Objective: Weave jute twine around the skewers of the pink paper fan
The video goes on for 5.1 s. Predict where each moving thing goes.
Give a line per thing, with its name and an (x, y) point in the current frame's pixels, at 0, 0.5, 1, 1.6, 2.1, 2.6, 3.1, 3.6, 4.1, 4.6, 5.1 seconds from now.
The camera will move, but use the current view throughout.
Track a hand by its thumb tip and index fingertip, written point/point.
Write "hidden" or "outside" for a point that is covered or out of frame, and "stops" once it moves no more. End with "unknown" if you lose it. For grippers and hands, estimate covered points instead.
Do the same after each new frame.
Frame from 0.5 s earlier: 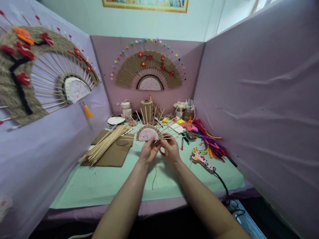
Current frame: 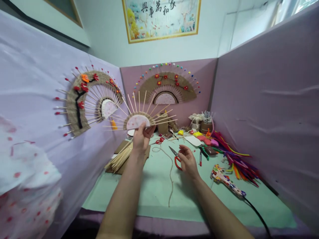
pink paper fan with skewers: (138, 121) (165, 146) (165, 147) (165, 148) (167, 148) (166, 148) (165, 149) (164, 149) (169, 150) (169, 149) (166, 149)
jute twine: (156, 146) (177, 150) (177, 151) (178, 151) (179, 152) (179, 151) (177, 152) (185, 152) (183, 150) stops
left hand: (146, 124)/(145, 123) (171, 148)/(170, 146) (171, 149)/(171, 148) (171, 149)/(173, 149) (172, 150)/(174, 149) (172, 150)/(174, 150) (171, 150)/(172, 149) (170, 149)/(169, 148) (176, 152)/(175, 149) (178, 152)/(176, 149) (173, 150)/(171, 148)
right hand: (180, 153)/(182, 147) (179, 153)/(182, 146) (179, 153)/(181, 149) (180, 153)/(182, 149) (180, 153)/(183, 150) (181, 153)/(184, 149) (181, 153)/(184, 147) (189, 148)/(194, 147) (185, 150)/(183, 148) (185, 150)/(183, 151) (187, 152)/(187, 143)

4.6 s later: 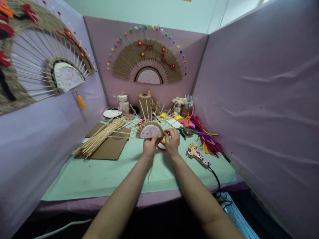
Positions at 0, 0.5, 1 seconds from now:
right hand: (165, 132)/(163, 133) (167, 133)/(169, 124) (165, 134)/(164, 128)

